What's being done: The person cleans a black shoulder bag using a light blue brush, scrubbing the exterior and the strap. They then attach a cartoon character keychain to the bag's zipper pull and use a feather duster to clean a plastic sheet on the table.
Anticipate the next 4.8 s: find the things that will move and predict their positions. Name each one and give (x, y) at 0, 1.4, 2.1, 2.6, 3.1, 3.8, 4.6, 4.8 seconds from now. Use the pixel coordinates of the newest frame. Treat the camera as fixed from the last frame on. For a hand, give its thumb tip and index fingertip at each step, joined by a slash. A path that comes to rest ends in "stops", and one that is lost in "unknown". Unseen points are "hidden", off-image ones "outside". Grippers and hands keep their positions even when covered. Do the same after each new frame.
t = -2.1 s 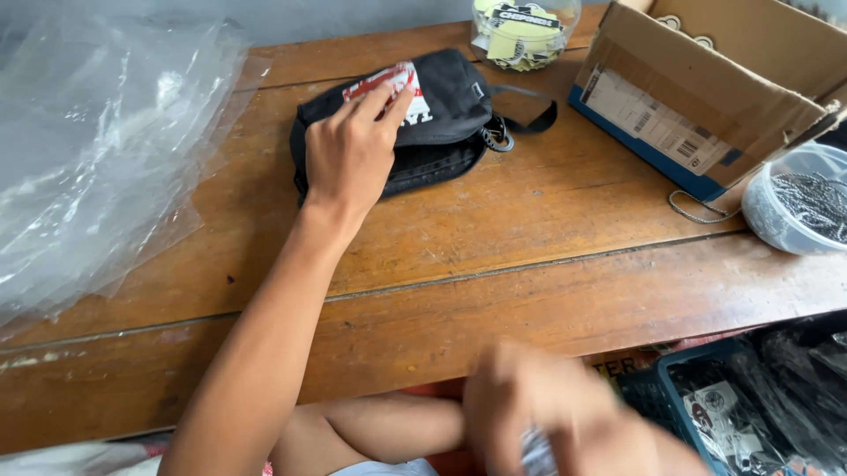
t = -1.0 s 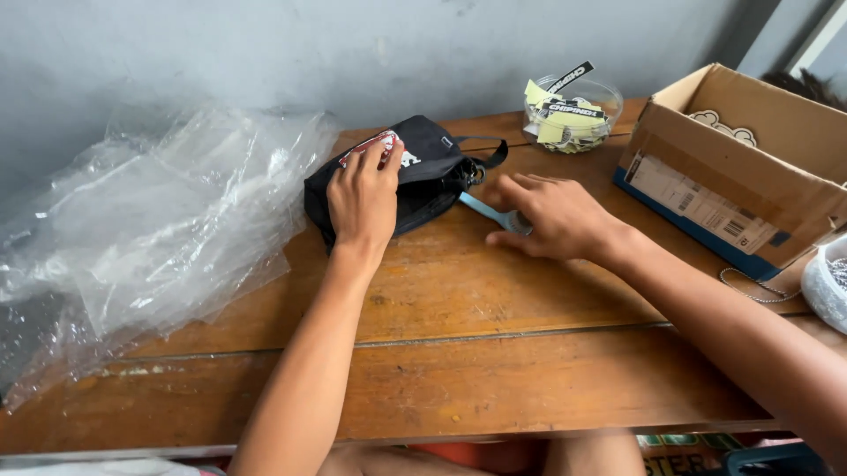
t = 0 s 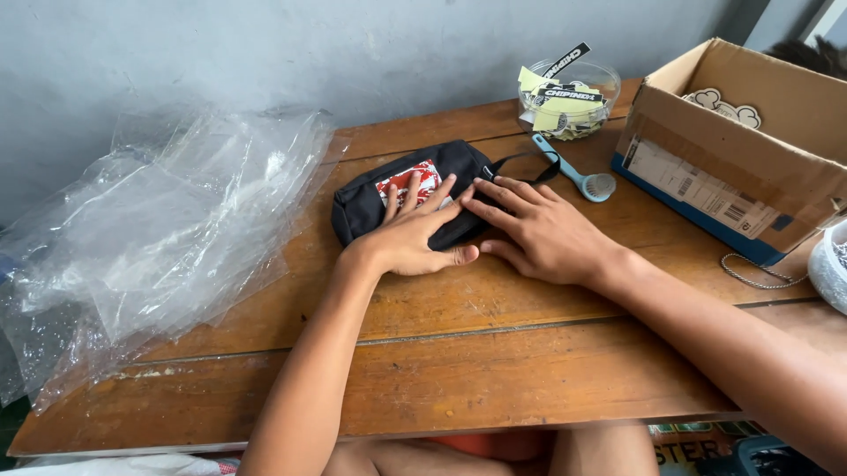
black bag with red and white print: (410, 194) (436, 202) (448, 205) stops
left hand: (484, 252)/(469, 192) (440, 244)/(474, 209) (432, 243)/(489, 198) (437, 239)/(496, 197) (447, 239)/(499, 196) stops
right hand: (484, 237)/(473, 198) (507, 229)/(528, 212) (696, 123)/(739, 130) (749, 95)/(772, 138) (744, 96)/(754, 175) (738, 106)/(772, 168) (738, 109)/(766, 172) (729, 104)/(776, 150)

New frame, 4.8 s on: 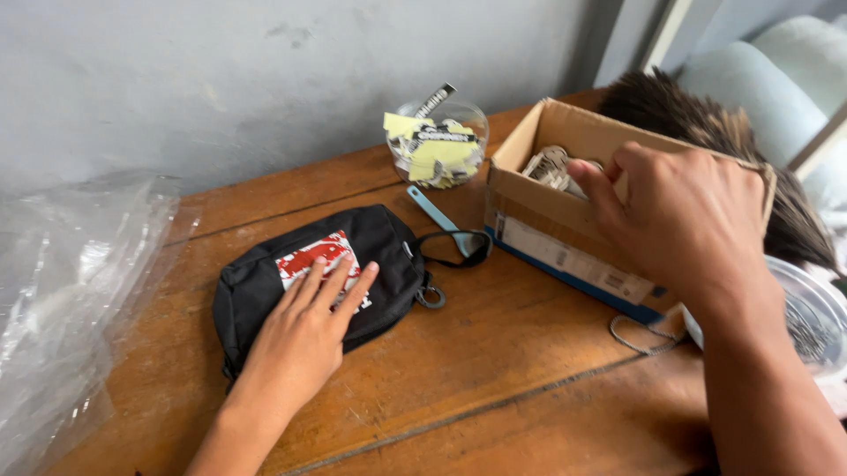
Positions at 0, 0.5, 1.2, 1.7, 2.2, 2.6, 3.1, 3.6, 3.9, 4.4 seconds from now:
cartoon skull-and-crossbones keychain tag: hidden (561, 266) (429, 348) (441, 350) (399, 303) (332, 304) (330, 280) (357, 298) (347, 305) (343, 310)
metal ball chain: (642, 338) (642, 338) (627, 352) (618, 361) (581, 382) (504, 336) (393, 268) (389, 304) (395, 309) (407, 307)
left hand: (323, 320)/(370, 267) (395, 348)/(373, 260) (414, 371)/(414, 375) (423, 371)/(434, 357) (394, 337)/(399, 315) (311, 330)/(327, 338) (315, 297)/(322, 285) (345, 301)/(345, 278) (349, 303)/(338, 290) (346, 307)/(337, 297)
right hand: (572, 163)/(623, 204) (625, 250)/(624, 198) (556, 338)/(559, 313) (633, 381)/(640, 369) (614, 398)/(603, 385) (440, 310)/(437, 323) (413, 267)/(421, 260) (409, 277)/(388, 285) (399, 277)/(387, 286) (398, 274)/(384, 280)

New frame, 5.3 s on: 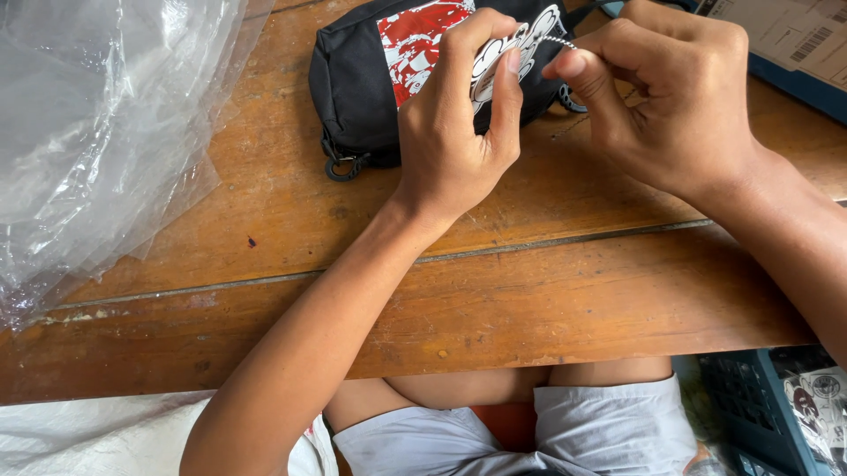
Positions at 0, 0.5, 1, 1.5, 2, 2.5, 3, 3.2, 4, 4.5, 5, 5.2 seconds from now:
cartoon skull-and-crossbones keychain tag: (513, 54) (523, 54) (530, 56) (537, 55) (540, 56) (557, 60) (545, 58) (551, 48) (554, 48) (559, 47) (569, 46) (568, 44)
metal ball chain: (561, 44) (598, 71) (599, 84) (615, 80) (609, 88) (617, 90) (560, 65) (607, 88) (603, 83) (622, 124) stops
left hand: (507, 55)/(510, 28) (516, 60)/(530, 15) (527, 64)/(538, 20) (534, 68)/(545, 26) (537, 70)/(548, 28) (550, 81)/(564, 33) (537, 66)/(546, 47) (536, 67)/(541, 44) (524, 73)/(545, 34) (529, 76)/(551, 27) (539, 81)/(561, 36) (538, 81)/(559, 30)
right hand: (559, 49)/(577, 74) (558, 51)/(551, 43) (561, 57)/(557, 66) (574, 50)/(576, 70) (569, 59)/(569, 81) (578, 61)/(570, 77) (564, 84)/(556, 78) (559, 63)/(569, 60) (565, 67)/(572, 80) (565, 72)/(571, 86) (566, 68)/(576, 85) (567, 64)/(571, 78)

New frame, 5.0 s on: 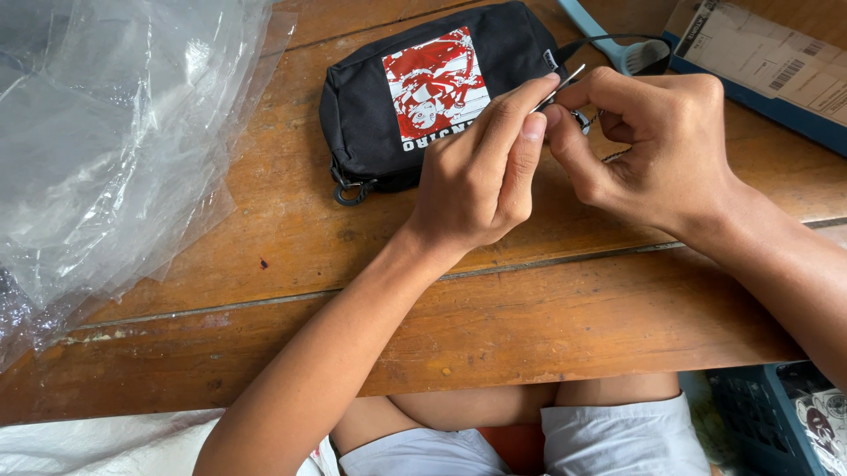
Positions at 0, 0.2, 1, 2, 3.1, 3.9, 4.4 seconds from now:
black bag with red and white print: (437, 95) (437, 95) (437, 95) (437, 95) (416, 92) (418, 95) (429, 96)
cartoon skull-and-crossbones keychain tag: (556, 90) (555, 88) (552, 91) (594, 117) (621, 205) (616, 191) (602, 190)
metal ball chain: (611, 156) (613, 156) (605, 105) (561, 104) (556, 138) (553, 118) (553, 115)
left hand: (530, 121)/(548, 81) (528, 121)/(547, 76) (518, 103)/(549, 82) (525, 95)/(531, 95) (529, 132)/(529, 119) (540, 108)/(523, 103) (526, 98)/(522, 103)
right hand: (557, 107)/(566, 121) (557, 103)/(561, 115) (563, 96)/(570, 98) (550, 109)/(558, 96) (567, 149)/(593, 152) (569, 131)/(558, 117) (563, 120)/(558, 117)

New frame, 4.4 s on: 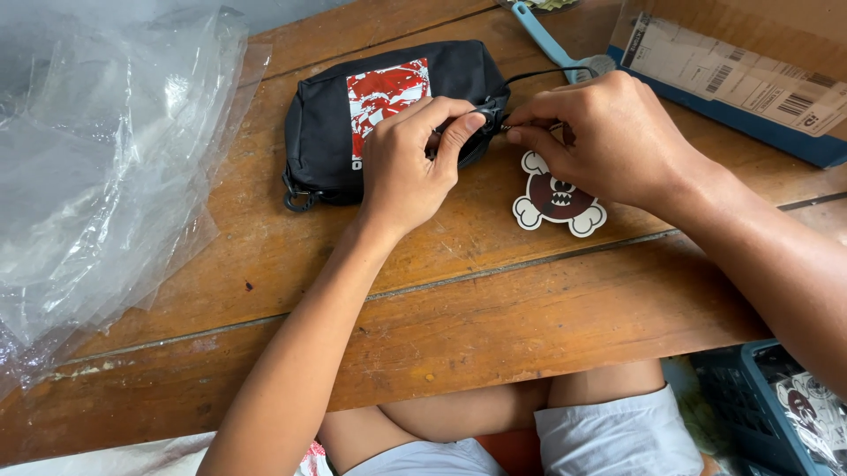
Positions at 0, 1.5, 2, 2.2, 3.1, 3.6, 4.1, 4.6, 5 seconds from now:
black bag with red and white print: (393, 116) (464, 122) (495, 112) (490, 104) (507, 105) (510, 98) stops
cartoon skull-and-crossbones keychain tag: (560, 193) (558, 199) (528, 260) (521, 252) (547, 244) stops
metal ball chain: (508, 127) (504, 124) (457, 209) (459, 193) (479, 168) stops
left hand: (477, 114)/(476, 119) (399, 150)/(345, 182) (437, 179)/(405, 191) (441, 207)/(419, 184) (455, 175)/(416, 197) (454, 184)/(452, 161) (462, 191)/(467, 167) (465, 185)/(472, 166) (467, 183)/(469, 173)
right hand: (517, 131)/(513, 129) (512, 134)/(508, 126) (473, 216)/(461, 207) (472, 199)/(464, 192) (488, 180)/(493, 183) (493, 185)/(490, 180) (491, 175)/(483, 165) (491, 175)/(489, 168) (492, 178)/(490, 175)

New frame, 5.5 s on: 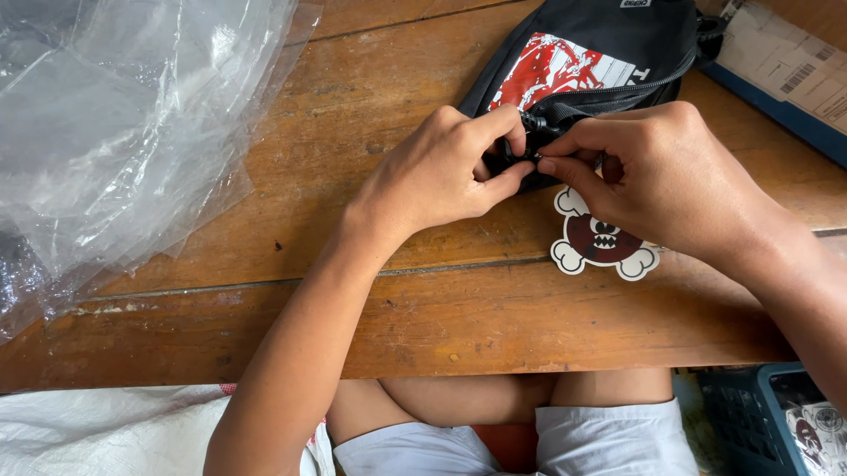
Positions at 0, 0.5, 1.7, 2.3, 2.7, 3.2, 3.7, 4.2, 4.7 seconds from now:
cartoon skull-and-crossbones keychain tag: (605, 235) (602, 235) (603, 241) (609, 245) (611, 243) (587, 245) (576, 240) stops
left hand: (527, 173)/(514, 155) (531, 145)/(518, 143) (537, 180)/(529, 164) (527, 171)/(528, 169) (531, 155)/(515, 160) (531, 142)/(522, 161) (512, 150)/(525, 159) (509, 142)/(523, 161) (510, 148)/(511, 171)
right hand: (551, 170)/(551, 166) (550, 164)/(556, 164) (557, 171)/(548, 173) (555, 174)/(552, 178) (560, 172)/(560, 181) (546, 167)/(557, 179) (533, 164)/(549, 167) (529, 159)/(548, 165) (526, 159)/(546, 162)

